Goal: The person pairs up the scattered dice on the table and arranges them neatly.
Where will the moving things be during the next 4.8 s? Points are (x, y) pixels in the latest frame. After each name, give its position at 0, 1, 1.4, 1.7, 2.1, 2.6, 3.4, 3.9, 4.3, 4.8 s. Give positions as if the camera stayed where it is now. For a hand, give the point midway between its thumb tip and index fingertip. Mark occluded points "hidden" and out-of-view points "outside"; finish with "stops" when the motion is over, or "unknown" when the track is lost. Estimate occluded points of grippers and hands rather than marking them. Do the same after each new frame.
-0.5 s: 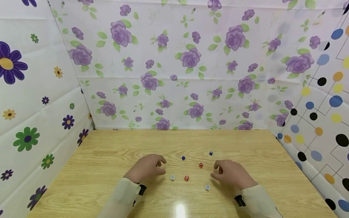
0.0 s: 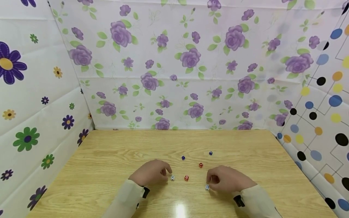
white die: (172, 178) (173, 182) (176, 183) (176, 184) (177, 185) (179, 186) (180, 188) stops
left hand: (168, 175) (171, 181) (173, 183) (173, 184) (173, 185) (175, 186) (177, 188) stops
right hand: (205, 183) (204, 187) (204, 187) (204, 186) (205, 186) (204, 187) (204, 187) (204, 187) (203, 188) (201, 189)

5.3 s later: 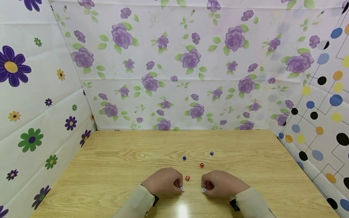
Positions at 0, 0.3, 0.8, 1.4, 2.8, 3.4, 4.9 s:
white die: (183, 189) (183, 189) (185, 190) (185, 188) (188, 193) stops
white die: (204, 190) (202, 189) (201, 190) (198, 190) (192, 193) stops
left hand: (179, 188) (180, 189) (182, 189) (182, 188) (187, 190) (187, 190) (182, 170)
right hand: (201, 189) (200, 188) (199, 189) (196, 189) (190, 191) (190, 192) (201, 161)

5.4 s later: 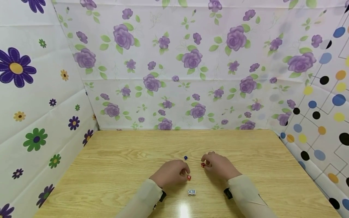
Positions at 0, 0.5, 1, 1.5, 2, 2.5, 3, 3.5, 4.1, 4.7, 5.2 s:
red die: (189, 177) (189, 178) (188, 176) (186, 170) (184, 167) (184, 166) (185, 167) (186, 170) (187, 171) stops
red die: (203, 165) (203, 165) (204, 165) (203, 164) (201, 164) (200, 165) (199, 167) (197, 169) (195, 171) stops
left hand: (185, 173) (187, 177) (186, 175) (183, 169) (182, 167) (181, 167) (182, 167) (183, 169) (184, 171) (185, 172) (186, 173)
right hand: (201, 164) (200, 165) (201, 165) (201, 164) (199, 164) (198, 165) (197, 166) (195, 168) (193, 170) stops

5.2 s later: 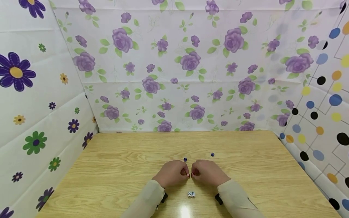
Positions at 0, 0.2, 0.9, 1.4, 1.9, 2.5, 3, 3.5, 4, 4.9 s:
left hand: (185, 174) (186, 174) (185, 174) (179, 163) (177, 160) (175, 159) (176, 157) (177, 155) (181, 158) (182, 162)
right hand: (190, 174) (190, 174) (191, 174) (199, 166) (202, 164) (203, 161) (204, 158) (210, 154) (209, 151) (209, 157)

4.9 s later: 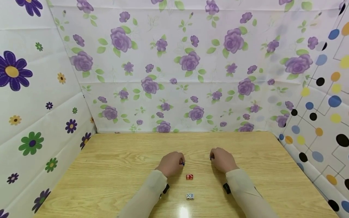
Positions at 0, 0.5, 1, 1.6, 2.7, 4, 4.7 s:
blue die: (183, 163) (181, 160) (179, 158) (178, 157) (178, 159) (184, 163) (187, 162)
blue die: (210, 158) (206, 156) (203, 155) (202, 154) (200, 157) (198, 162) (193, 162)
left hand: (181, 163) (181, 160) (178, 157) (178, 156) (177, 158) (182, 162) (185, 161)
right hand: (208, 158) (203, 155) (201, 155) (199, 154) (198, 157) (196, 161) (192, 161)

